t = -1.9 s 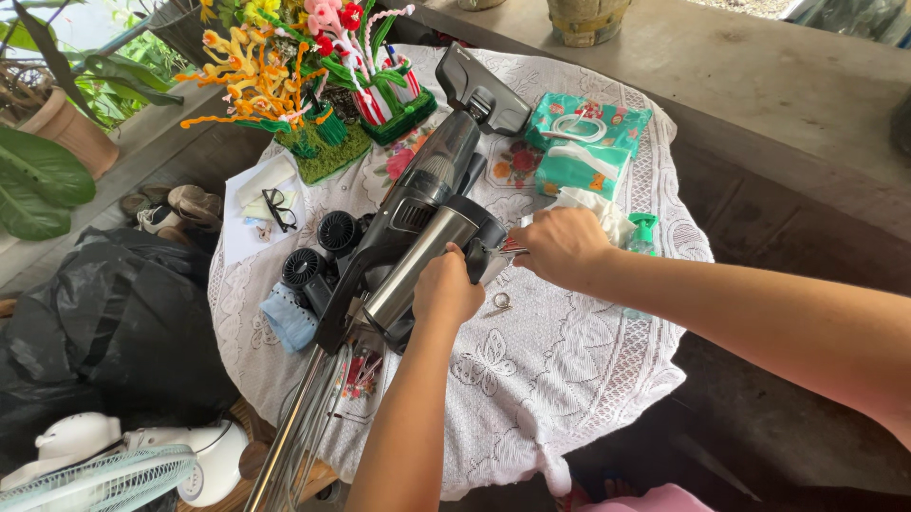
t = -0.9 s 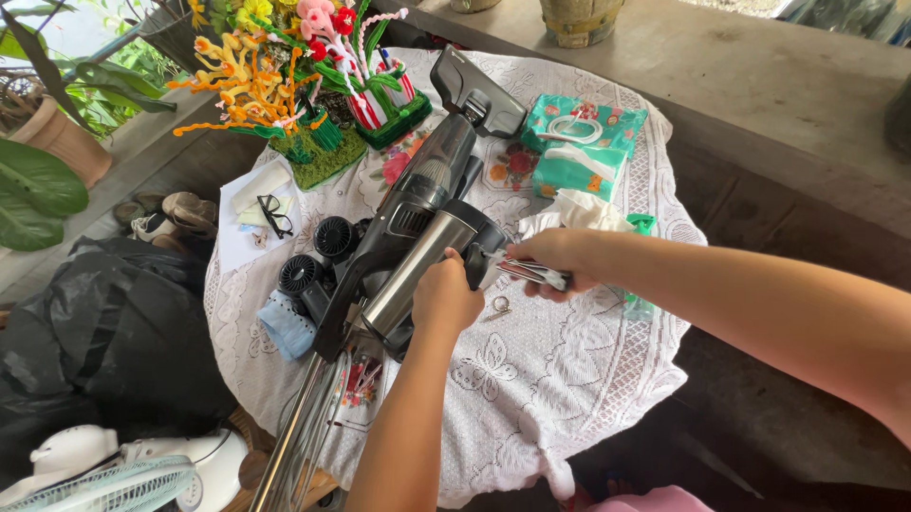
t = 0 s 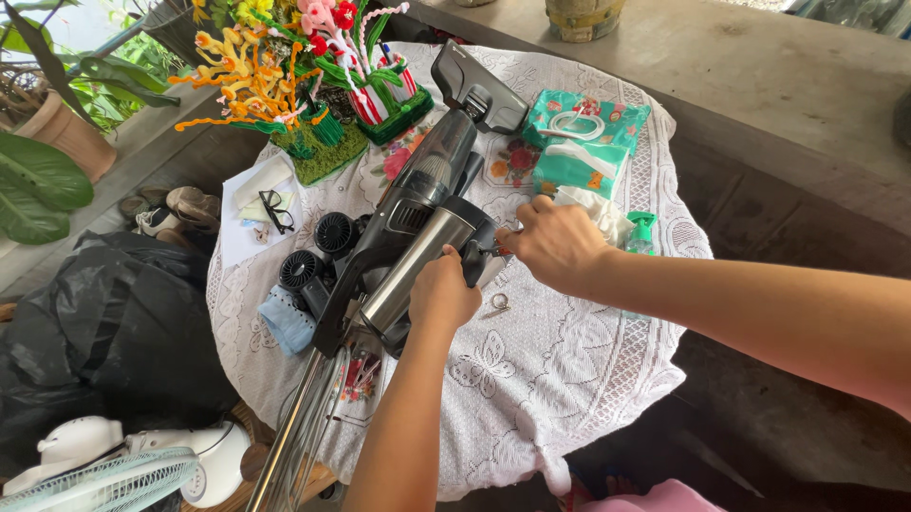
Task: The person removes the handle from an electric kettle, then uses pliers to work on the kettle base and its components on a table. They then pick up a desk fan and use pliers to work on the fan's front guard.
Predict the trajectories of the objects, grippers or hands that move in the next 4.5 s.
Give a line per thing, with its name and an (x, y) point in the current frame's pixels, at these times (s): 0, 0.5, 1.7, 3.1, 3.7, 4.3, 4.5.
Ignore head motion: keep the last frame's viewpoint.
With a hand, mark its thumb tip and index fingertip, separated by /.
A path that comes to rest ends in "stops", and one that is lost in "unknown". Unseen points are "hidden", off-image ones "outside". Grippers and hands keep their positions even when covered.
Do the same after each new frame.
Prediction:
red and silver multi-tool pliers: (504, 249) hidden (535, 277) (518, 238) (496, 243) (511, 245) (515, 246)
left hand: (472, 290)/(443, 242) (474, 287)/(443, 241) (475, 286)/(445, 245) (454, 272)/(445, 260) (453, 269)/(447, 260) (477, 273)/(462, 262) (482, 273)/(463, 265)
right hand: (529, 248)/(504, 236) (510, 258)/(508, 250) (509, 251)/(515, 280) (536, 245)/(510, 234) (528, 242)/(509, 237) (501, 254)/(508, 253) (492, 243)/(498, 256)

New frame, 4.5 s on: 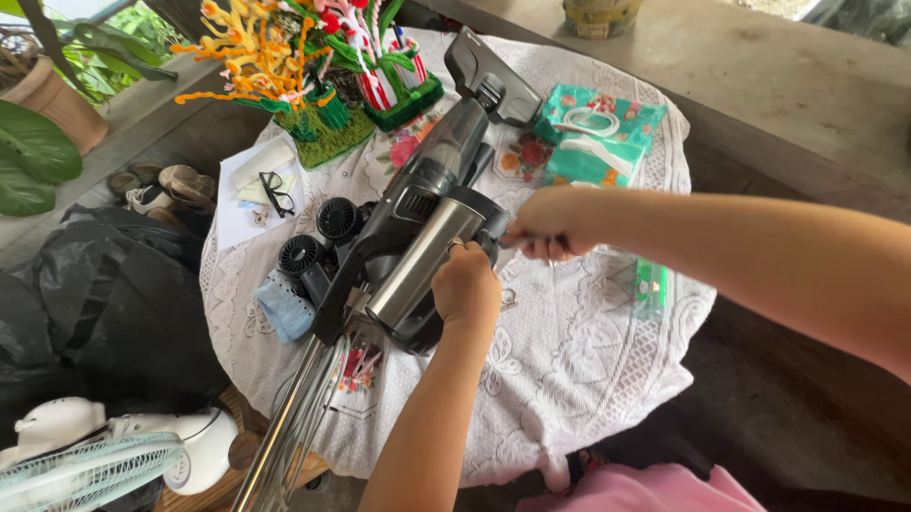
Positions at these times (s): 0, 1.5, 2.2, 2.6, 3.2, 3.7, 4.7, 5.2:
red and silver multi-tool pliers: (530, 242) hidden (551, 238) (549, 241) (547, 245) (545, 248) (552, 246) (521, 248)
right hand: (506, 238)/(511, 251) (527, 258)/(520, 243) (514, 229)/(518, 252) (525, 271)/(544, 257) (527, 261)/(526, 260) (519, 228)/(518, 254) (520, 236)/(520, 267) (555, 261)/(548, 244)

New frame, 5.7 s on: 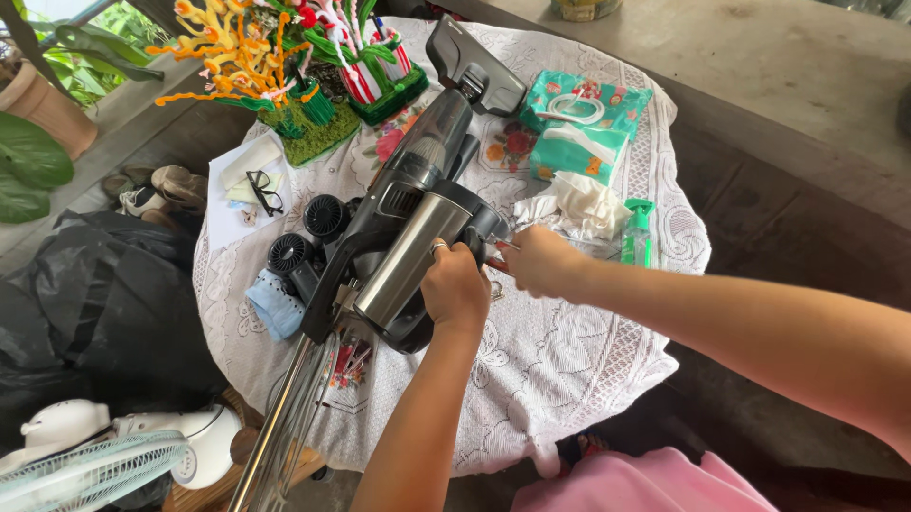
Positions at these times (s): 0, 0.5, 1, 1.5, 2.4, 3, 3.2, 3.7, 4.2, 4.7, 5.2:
stainless steel electric kettle: (421, 263) (422, 263) (421, 263) (422, 264) (422, 262) (419, 263) (423, 262) (439, 269) (446, 249) stops
red and silver multi-tool pliers: (501, 249) (508, 252) (522, 255) (549, 264) (519, 248) hidden hidden hidden (454, 177) (452, 174) (450, 183)
left hand: (482, 269)/(458, 259) (480, 269)/(456, 262) (485, 274)/(459, 265) (479, 272)/(452, 257) (481, 268)/(448, 264) (480, 280)/(452, 271) (442, 298)/(443, 265) (422, 248)/(412, 236) (459, 240)/(430, 210) (462, 240)/(427, 208) (454, 230)/(434, 201)
right hand: (518, 276)/(516, 277) (527, 271)/(533, 261) (497, 239)/(504, 265) (541, 245)/(533, 265) (519, 263)/(520, 249) (525, 266)/(517, 256) (526, 258)/(526, 252) (471, 182)/(478, 178) (470, 159)/(457, 170) (473, 158)/(466, 166) (471, 179)/(470, 158)

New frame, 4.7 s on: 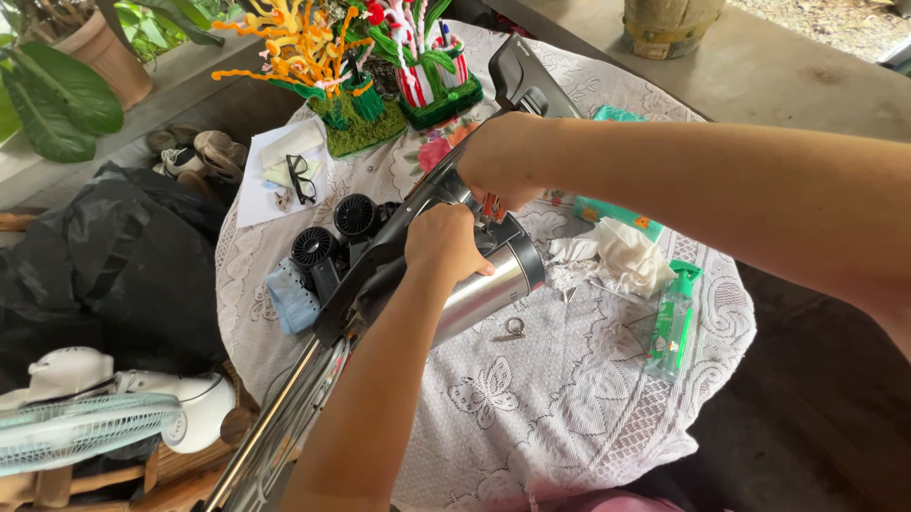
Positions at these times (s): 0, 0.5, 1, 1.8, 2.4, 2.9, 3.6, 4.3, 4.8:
stainless steel electric kettle: (470, 276) (469, 279) (468, 276) (473, 280) (466, 285) (467, 281) (462, 296) stops
red and silver multi-tool pliers: (492, 208) (488, 216) (476, 212) (478, 175) (469, 182) (472, 178) (504, 216) (543, 209) (586, 270)
left hand: (489, 274)/(460, 234) (483, 263)/(468, 229) (491, 281)/(478, 220) (491, 279)/(473, 230) (480, 267)/(464, 232) (478, 264)/(470, 238) (486, 283)/(486, 258) (492, 290)/(486, 277) (498, 300)/(479, 276)
right hand: (519, 196)/(509, 202) (512, 216)/(514, 193) (481, 217)/(477, 199) (452, 194)/(468, 161) (433, 194)/(437, 188) (465, 173)/(452, 179) (508, 253)/(494, 222) (503, 229)/(530, 218) (564, 282)/(561, 261)

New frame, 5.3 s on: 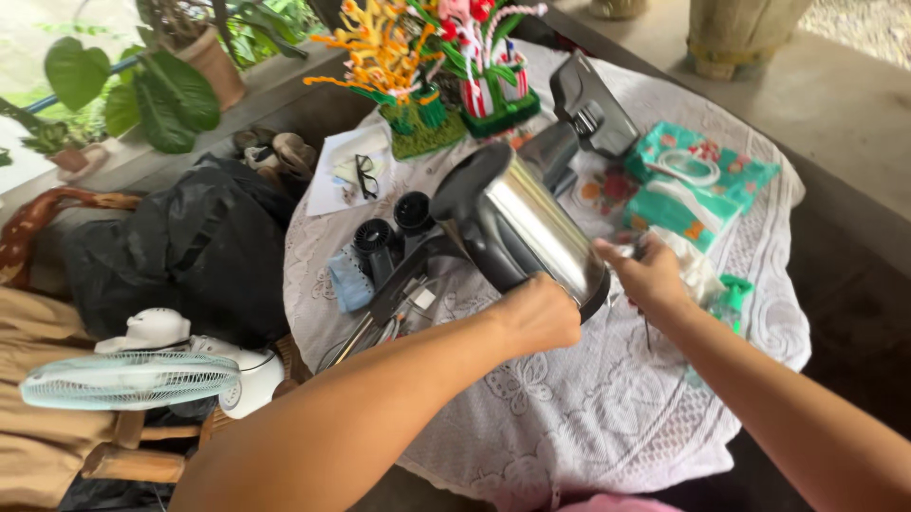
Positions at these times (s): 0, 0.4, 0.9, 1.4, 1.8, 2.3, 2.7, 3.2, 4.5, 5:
stainless steel electric kettle: (518, 230) (502, 210) (540, 214) (549, 222) (352, 96) (417, 107) (436, 133) (441, 144) stops
red and silver multi-tool pliers: (635, 250) (549, 198) (658, 180) (689, 161) (381, 58) (440, 93) (457, 126) (516, 172) (614, 314) (617, 296)
left hand: (550, 324)/(542, 327) (584, 296)/(577, 295) (635, 332)/(642, 306) (532, 300)/(441, 214) (345, 173)/(309, 143) (384, 214)/(370, 198) (422, 280)/(406, 252) (468, 301)/(463, 274) (527, 362)/(511, 293) (555, 338)/(519, 274)
right hand: (600, 242)/(618, 246) (519, 258)/(549, 212) (619, 219)/(622, 191) (637, 213)/(637, 195) (396, 90)/(400, 59) (445, 115)/(458, 105) (456, 140)/(473, 135) (522, 175)/(538, 168) (608, 320)/(618, 322) (624, 318)/(618, 289)

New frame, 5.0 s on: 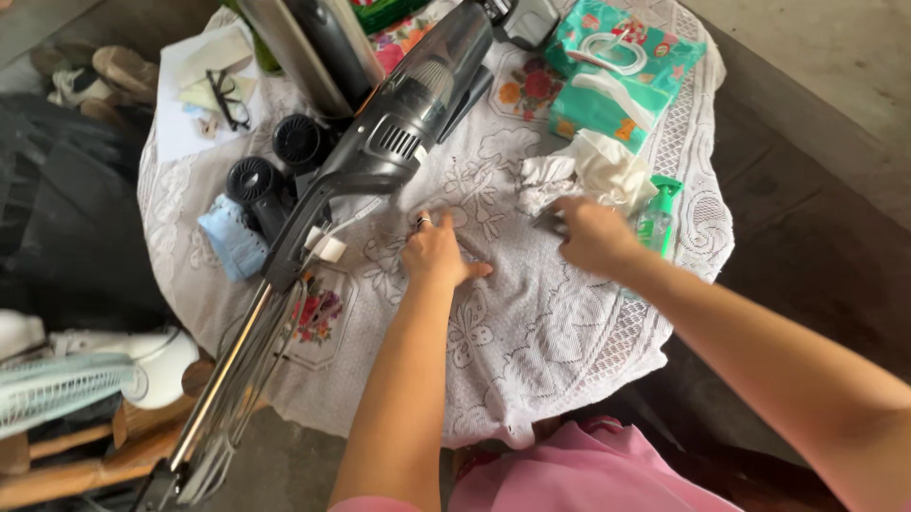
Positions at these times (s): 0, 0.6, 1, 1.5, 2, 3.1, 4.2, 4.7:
red and silver multi-tool pliers: (552, 222) (540, 253) stops
white desk fan with pale blue guard: (64, 384) (64, 384) (64, 384) (31, 377) (68, 364) (79, 384) (155, 90) (414, 24)
left hand: (489, 274)/(440, 207) (421, 233)/(378, 181) (29, 319)/outside outside outside outside outside/(37, 258) (220, 284)/(364, 209)
right hand: (559, 243)/(550, 212) (486, 237)/(473, 210) (164, 319)/(130, 273) outside outside outside unknown

